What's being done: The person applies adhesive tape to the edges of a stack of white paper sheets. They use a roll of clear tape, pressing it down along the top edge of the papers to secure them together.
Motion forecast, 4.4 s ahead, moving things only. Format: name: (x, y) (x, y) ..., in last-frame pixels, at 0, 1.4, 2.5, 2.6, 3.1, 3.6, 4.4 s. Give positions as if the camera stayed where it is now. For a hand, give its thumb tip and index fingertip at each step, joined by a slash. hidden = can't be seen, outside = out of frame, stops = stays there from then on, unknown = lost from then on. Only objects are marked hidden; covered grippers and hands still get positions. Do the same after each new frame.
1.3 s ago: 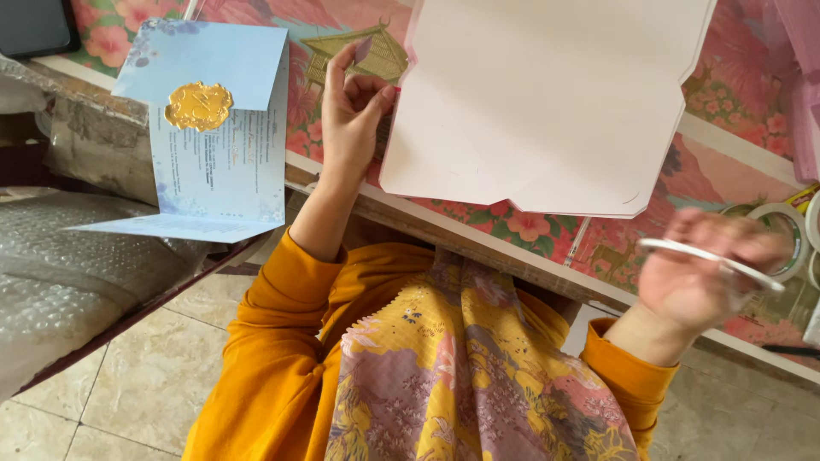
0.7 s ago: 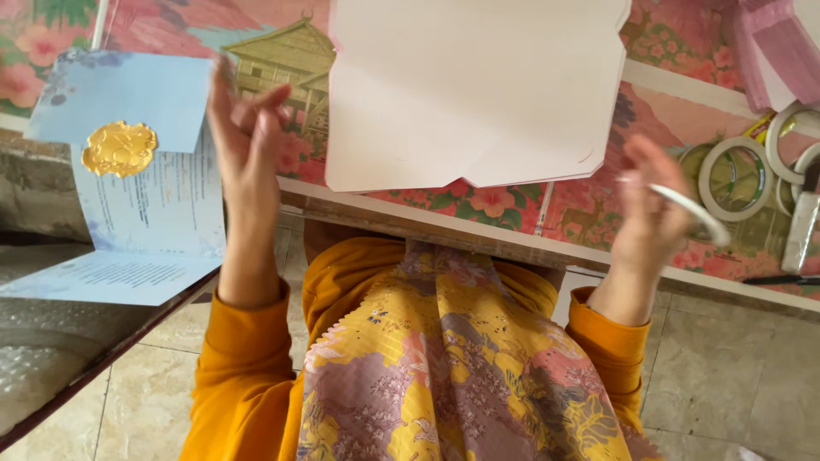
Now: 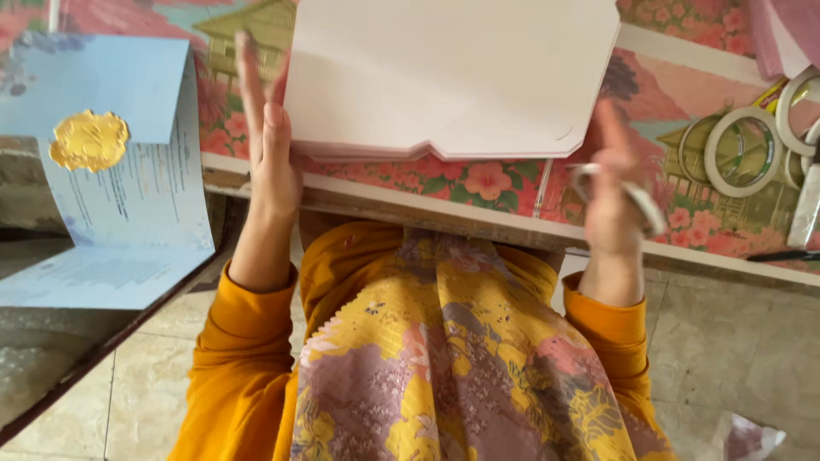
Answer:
thin white tape roll: (628, 199) (639, 201) (595, 219) (586, 205) (630, 196) (658, 197) (545, 194)
stack of white die-cut sheets: (448, 67) (447, 97) stops
white die-cut sheet: hidden (448, 63) (421, 21) outside stops
white die-cut sheet: hidden hidden (359, 96) (359, 96) (359, 96) (469, 98) outside
left hand: (270, 110)/(241, 43) (431, 159)/(451, 139) (513, 157)/(534, 93) (430, 116)/(476, 74) (417, 150)/(449, 119) (584, 151)/(631, 126) (411, 157)/(442, 130)
right hand: (605, 158)/(611, 107) (579, 133)/(595, 115) (557, 150)/(560, 156) (527, 141)/(525, 153) (578, 125)/(591, 131) (617, 115)/(618, 132) (491, 133)/(493, 150)

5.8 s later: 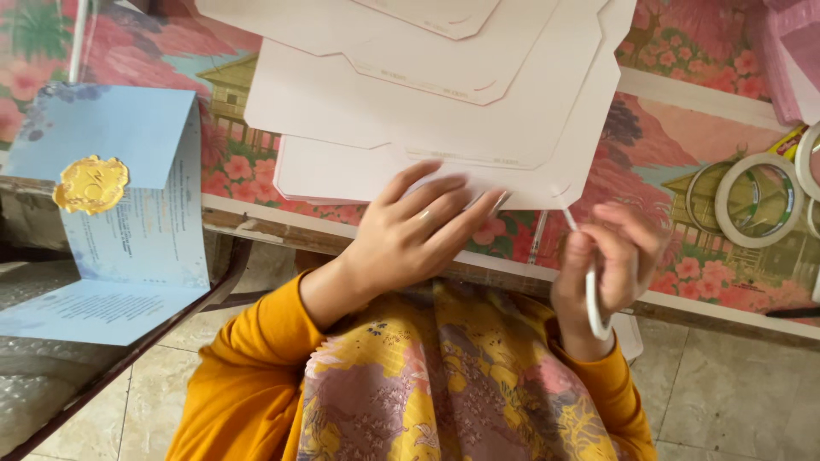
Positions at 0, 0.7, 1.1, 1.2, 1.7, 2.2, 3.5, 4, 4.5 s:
thin white tape roll: (597, 295) (593, 299) (596, 290) (596, 293) (597, 291) (597, 290) (595, 275) (617, 275) (576, 279)
white die-cut sheet: hidden hidden hidden hidden hidden hidden (424, 178) (434, 177) (405, 134)
left hand: (470, 223)/(500, 192) (436, 269)/(455, 255) (442, 255)/(463, 237) (442, 257)/(464, 237) (437, 261)/(455, 252) (439, 261)/(449, 255) (405, 226)/(425, 205) (551, 238)/(582, 215) (516, 207)/(528, 157)
right hand: (581, 234)/(585, 227) (573, 231)/(575, 228) (578, 231)/(575, 223) (578, 231)/(574, 226) (574, 223)/(573, 223) (572, 222)/(572, 223) (549, 201)/(558, 201) (568, 198)/(573, 203) (538, 209)/(541, 212)

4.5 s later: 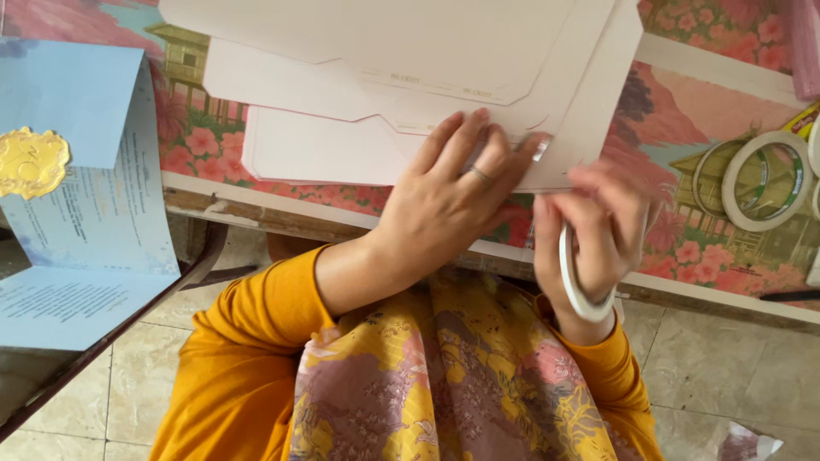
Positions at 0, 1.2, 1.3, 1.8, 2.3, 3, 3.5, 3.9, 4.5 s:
thin white tape roll: (586, 273) (662, 264) (629, 247) (581, 271) (612, 255) (604, 243) (560, 265) (617, 262) (574, 256)
white die-cut sheet: (397, 102) (414, 99) hidden hidden hidden hidden hidden hidden hidden
white die-cut sheet: (372, 154) (445, 151) (404, 95) (392, 95) (392, 95) hidden hidden hidden hidden
white die-cut sheet: hidden hidden hidden hidden (425, 145) (402, 91) (391, 89) stops
left hand: (520, 188)/(538, 134) (562, 207)/(612, 206) (532, 191)/(552, 125) (410, 169)/(439, 133) (394, 204)/(430, 180) (464, 142)/(500, 103) (365, 192)/(391, 148) (397, 204)/(433, 177) (399, 204)/(432, 181)
right hand: (547, 195)/(550, 197) (630, 171)/(634, 184) (575, 169)/(597, 135) (522, 196)/(519, 206) (564, 176)/(581, 183) (555, 175)/(565, 147) (499, 195)/(499, 207) (571, 175)/(578, 180) (504, 184)/(501, 176)

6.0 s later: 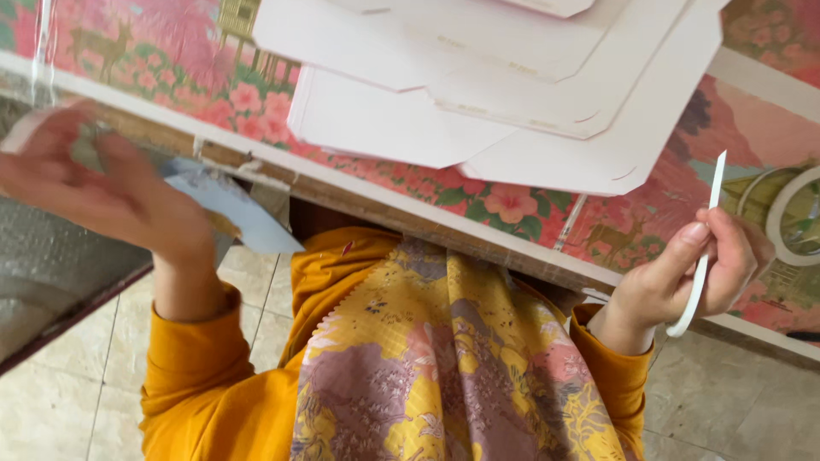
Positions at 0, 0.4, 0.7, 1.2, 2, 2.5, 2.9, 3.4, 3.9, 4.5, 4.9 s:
thin white tape roll: (692, 282) (674, 281) (693, 285) (630, 277) (657, 274) (657, 260) (633, 306) (629, 276) (674, 279) (612, 303) (599, 265)
blue invitation card with gold seal: (231, 209) (240, 223) hidden hidden (115, 76) stops
white die-cut sheet: hidden hidden hidden hidden (489, 137) (457, 80) (437, 77) (446, 79) (446, 79) (446, 79) hidden
white die-cut sheet: hidden hidden hidden hidden hidden hidden hidden (468, 128) (485, 144) (450, 80) (454, 71)
left hand: (92, 139)/outside (161, 152)/(131, 138) unknown
right hand: (706, 228)/(710, 216) (668, 221)/(668, 205) (711, 244)/(712, 220) (576, 190)/(568, 173) (626, 183)/(635, 184) (609, 187)/(636, 151) (588, 217)/(588, 204) (579, 188)/(593, 174) (635, 187)/(638, 191) (576, 211)/(580, 208) (550, 181)/(541, 161)

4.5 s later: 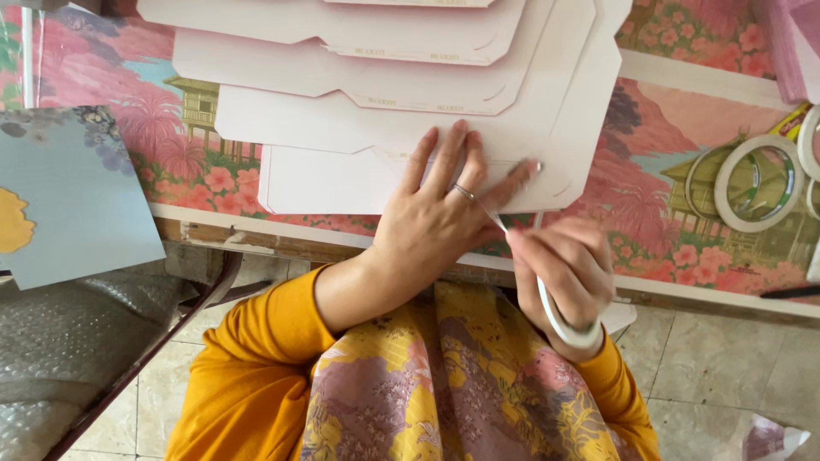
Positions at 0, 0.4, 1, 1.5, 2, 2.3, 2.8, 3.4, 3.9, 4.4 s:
thin white tape roll: (568, 307) (546, 278) (604, 266) (594, 259) (558, 273) (621, 266) (648, 275) (586, 317) (588, 270) (624, 262)
white die-cut sheet: hidden (420, 179) (420, 179) (383, 128) (381, 129) (381, 129) (381, 129) hidden hidden hidden
white die-cut sheet: hidden hidden hidden hidden (420, 178) (420, 178) (434, 184) (385, 133) stops
left hand: (500, 226)/(531, 163) (400, 235)/(429, 213) (505, 236)/(544, 206) (488, 203)/(488, 152) (394, 233)/(427, 210) (413, 231)/(441, 208) (554, 235)/(603, 229) (482, 215)/(505, 175) (411, 230)/(430, 209) (539, 242)/(578, 222)
right hand: (521, 229)/(523, 226) (490, 209)/(480, 192) (562, 194)/(562, 194) (546, 199)/(551, 175) (503, 212)/(496, 198) (568, 196)/(579, 189) (587, 199)/(597, 201) (535, 247)/(535, 238) (533, 209)/(555, 187) (572, 196)/(576, 199)

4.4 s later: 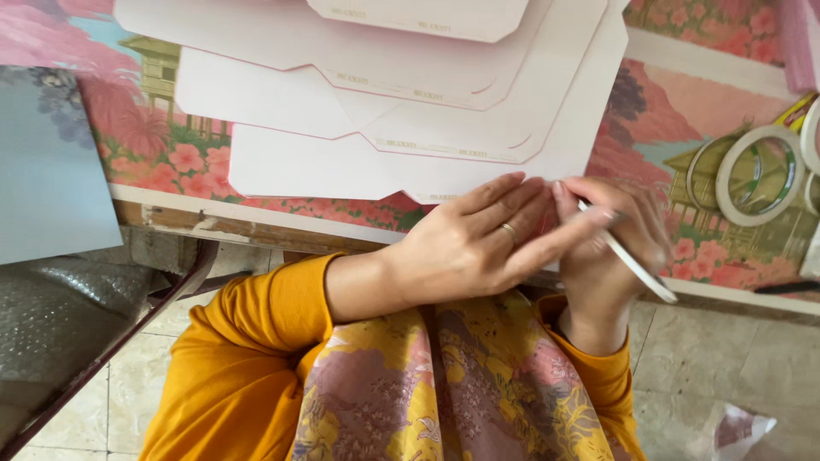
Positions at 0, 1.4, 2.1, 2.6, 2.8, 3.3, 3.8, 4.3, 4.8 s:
thin white tape roll: (630, 257) (611, 250) (619, 258) (566, 239) (598, 258) (622, 249) (616, 259) (567, 247) (614, 243)
white die-cut sheet: (404, 172) (374, 125) hidden hidden hidden hidden hidden hidden hidden
white die-cut sheet: hidden (407, 169) (368, 112) (356, 107) (356, 107) (356, 107) hidden hidden hidden
white die-cut sheet: hidden hidden hidden (398, 157) (398, 157) (404, 162) (362, 114) stops
left hand: (541, 235)/(585, 214) (430, 227)/(458, 203) (502, 209)/(492, 138) (385, 224)/(416, 196) (397, 221)/(432, 195) (530, 234)/(568, 205) (498, 216)/(491, 146) (371, 226)/(404, 201) (408, 223)/(440, 198)
right hand: (576, 185)/(579, 188) (566, 181)/(580, 183) (562, 206)/(566, 180) (493, 192)/(499, 166) (533, 190)/(554, 169) (568, 186)/(579, 185) (571, 199)/(570, 177) (497, 193)/(495, 170) (557, 175)/(572, 169)

